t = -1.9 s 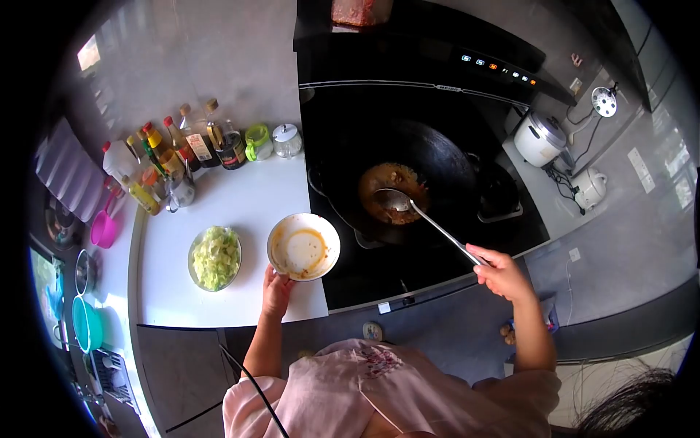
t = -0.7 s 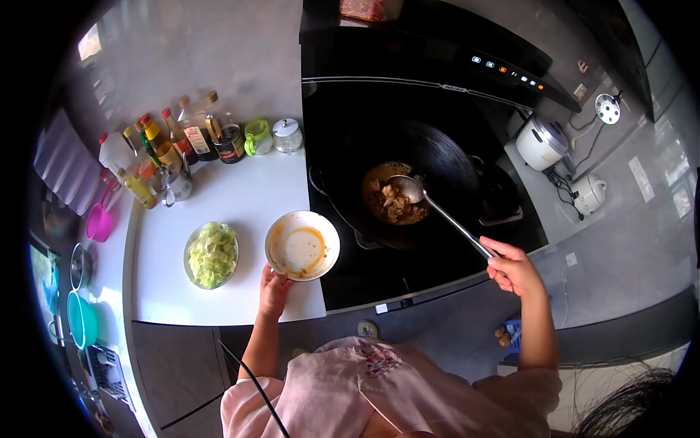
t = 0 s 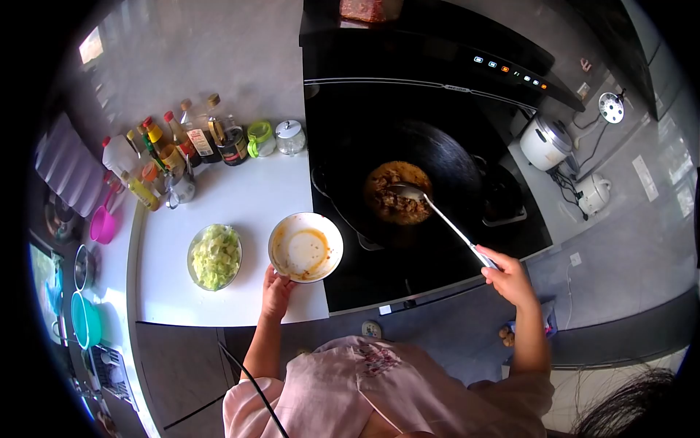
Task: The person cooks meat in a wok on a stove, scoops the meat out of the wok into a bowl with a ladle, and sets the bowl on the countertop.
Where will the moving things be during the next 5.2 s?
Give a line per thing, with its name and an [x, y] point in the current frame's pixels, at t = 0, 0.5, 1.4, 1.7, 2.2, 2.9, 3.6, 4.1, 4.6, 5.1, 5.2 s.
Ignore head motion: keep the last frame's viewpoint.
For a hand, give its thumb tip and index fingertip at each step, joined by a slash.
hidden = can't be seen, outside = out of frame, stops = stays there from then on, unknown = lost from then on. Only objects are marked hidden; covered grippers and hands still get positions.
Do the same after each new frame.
long metal ladle: [441, 215] [441, 207] [433, 216] [434, 224] [444, 224] [463, 215] [463, 215] [460, 217] [459, 229] stops
right hand: [483, 272]/[478, 249] [474, 269]/[472, 245] [469, 267]/[460, 251] [474, 275]/[465, 259] [477, 277]/[476, 258] [477, 277]/[484, 258] [472, 279]/[480, 259] [474, 279]/[481, 258] [497, 269]/[497, 257] [443, 303]/[442, 306] [436, 305]/[435, 309]

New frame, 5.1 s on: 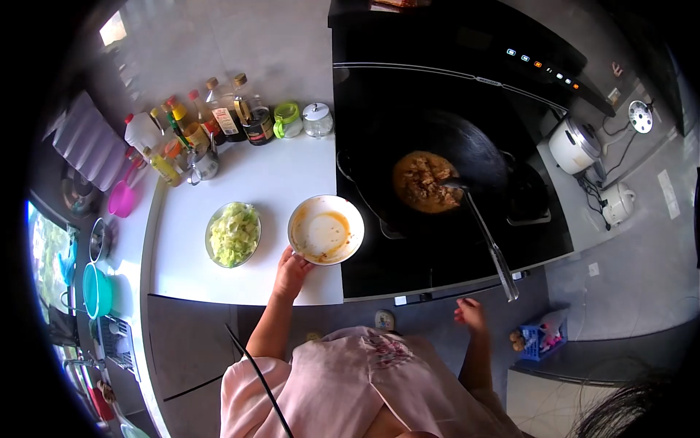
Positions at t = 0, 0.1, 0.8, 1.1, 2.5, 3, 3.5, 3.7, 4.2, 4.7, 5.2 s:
white bowl: [326, 230] [326, 230] [337, 220] [379, 180] [414, 164] [420, 161] [410, 158] [403, 157] [400, 154] [402, 152] [404, 165]
long metal ladle: [482, 224] [482, 224] [482, 224] [482, 224] [458, 225] [457, 231] [455, 229] [468, 235] [460, 232] [460, 237] [465, 219]
left hand: [301, 253]/[304, 242] [298, 251]/[304, 242] [295, 248]/[306, 222] [357, 194]/[361, 185] [403, 156]/[401, 159] [407, 151]/[407, 153] [395, 147]/[394, 151] [386, 144]/[386, 147] [376, 144]/[379, 148] [377, 149]/[381, 152] [375, 159]/[380, 162]
right hand: [460, 299]/[457, 302] [452, 301]/[450, 304] [447, 300]/[445, 303] [448, 304]/[446, 307] [495, 292]/[502, 266] [494, 293]/[502, 269] [495, 293]/[503, 270] [498, 292]/[506, 270] [493, 289]/[499, 267] [496, 289]/[497, 271] [495, 274]/[496, 255]

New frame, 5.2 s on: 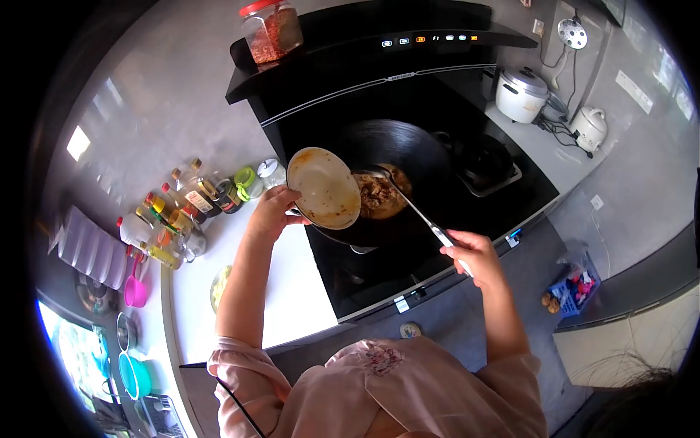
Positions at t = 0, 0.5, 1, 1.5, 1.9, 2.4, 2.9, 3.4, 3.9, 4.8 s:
white bowl: [324, 187] [319, 184] [310, 187] [318, 192] [312, 189] [301, 185] [269, 238] [284, 282] [292, 283] [295, 283]
long metal ladle: [417, 210] [416, 213] [421, 217] [397, 211] [409, 207] [414, 228] [445, 214] [440, 206] stops
left hand: [296, 192]/[304, 192] [292, 193]/[302, 189] [286, 196]/[296, 191] [295, 201]/[304, 199] [289, 202]/[298, 199] [282, 202]/[291, 199] [247, 270]/[252, 252] [269, 308]/[273, 296] [278, 307]/[283, 298] [281, 306]/[286, 298]
right hand: [447, 250]/[445, 232] [456, 257]/[450, 242] [463, 263]/[456, 247] [447, 259]/[444, 238] [447, 254]/[441, 236] [457, 265]/[448, 255] [469, 254]/[472, 235] [458, 235]/[460, 227] [424, 301]/[431, 300] [415, 294]/[417, 299]

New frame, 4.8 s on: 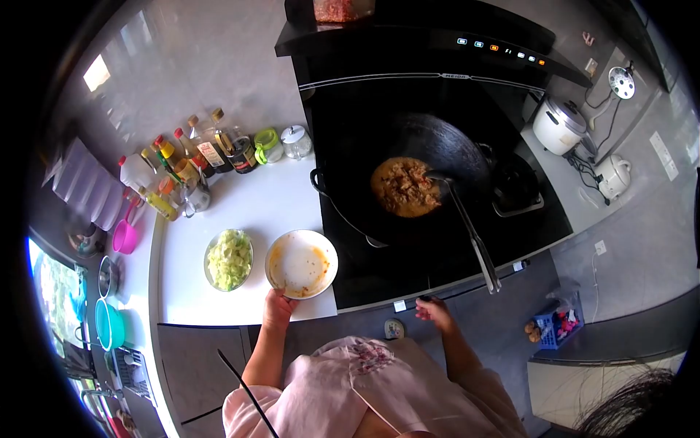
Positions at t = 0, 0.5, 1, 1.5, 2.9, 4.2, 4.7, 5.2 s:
white bowl: [301, 264] [301, 265] [302, 266] [301, 265] [350, 209] [309, 226] [317, 218] [350, 210]
long metal ladle: [466, 219] [466, 219] [469, 211] [455, 204] [439, 232] [437, 203] [442, 212] [438, 233]
braised meat pieces: [407, 185] [407, 185] [407, 185] [401, 188] [374, 186] [323, 220] [333, 213] [360, 202]
left hand: [282, 286]/[288, 278] [280, 287]/[287, 280] [280, 286]/[286, 279] [271, 292]/[280, 278] [323, 229]/[329, 223] [279, 257]/[285, 243] [285, 247]/[293, 235] [321, 233]/[327, 225]
right hand: [419, 299]/[418, 304] [436, 299]/[435, 305] [488, 261]/[490, 231] [481, 235]/[471, 213] [487, 285]/[468, 251] [476, 230]/[463, 210] [487, 233]/[464, 223] [491, 282]/[469, 251]

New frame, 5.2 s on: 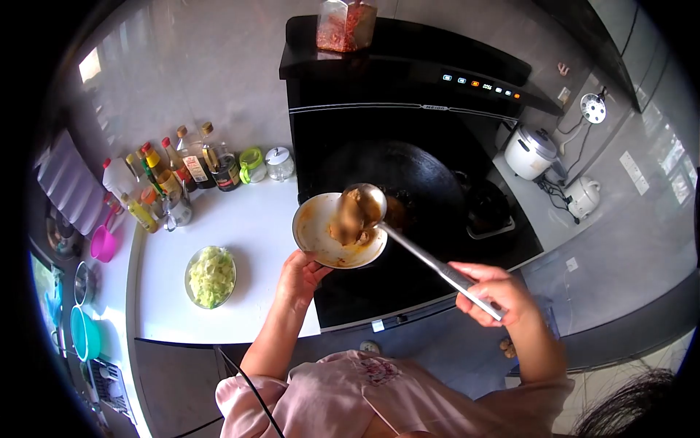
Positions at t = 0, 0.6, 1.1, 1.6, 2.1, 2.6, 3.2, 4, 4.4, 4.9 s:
white bowl: [339, 231] [338, 230] [308, 241] [296, 239] [326, 236] [336, 234] [324, 243] [302, 283] [310, 286] [314, 277]
long metal ladle: [420, 253] [416, 238] [433, 226] [418, 252] [427, 237] [398, 257] [425, 223] [437, 205] [413, 235] [406, 235]
braised meat pieces: [349, 223] [348, 232] [320, 240] [305, 239] [334, 237] [343, 234] [330, 241] [308, 282] [315, 285] [321, 275]
left hand: [311, 252]/[316, 245] [310, 252]/[314, 243] [280, 271]/[284, 256] [266, 267]/[270, 254] [296, 260]/[302, 250] [305, 255]/[312, 246] [292, 271]/[300, 255] [269, 311]/[276, 290] [277, 313]/[284, 291] [276, 302]/[286, 281]
right hand: [473, 291]/[451, 266] [468, 309]/[462, 274] [462, 262]/[455, 237] [461, 269]/[440, 261] [485, 280]/[462, 258] [448, 321]/[441, 286] [482, 276]/[464, 250] [477, 244]/[464, 223] [451, 263]/[440, 245] [454, 263]/[434, 250]

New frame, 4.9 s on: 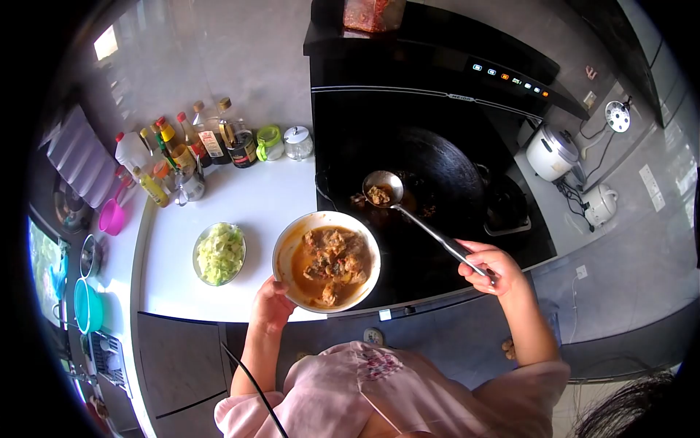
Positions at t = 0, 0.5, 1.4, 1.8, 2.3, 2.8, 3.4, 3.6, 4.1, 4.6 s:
white bowl: [326, 262] [345, 241] [336, 244] [317, 270] [338, 268] [338, 266] [333, 264] stops
long metal ladle: [424, 226] [419, 258] [426, 235] [453, 194] [431, 244] [392, 277] [390, 281] [431, 221] stops
braised meat pieces: [334, 261] [352, 241] [338, 246] [318, 270] [339, 267] [340, 266] [334, 268] stops
left hand: [284, 286]/[296, 264] [306, 261]/[317, 245] [297, 268]/[308, 248] [279, 294]/[291, 272] [302, 289]/[314, 270] [303, 285]/[316, 269] [300, 286]/[312, 268] [301, 287]/[312, 267] stops
right hand: [472, 259]/[451, 243] [474, 323]/[461, 285] [500, 297]/[483, 267] [478, 238]/[473, 218] [479, 276]/[462, 258] [456, 335]/[444, 302] [461, 333]/[451, 305] [480, 281]/[472, 251] [486, 253]/[472, 228] [475, 266]/[466, 238]

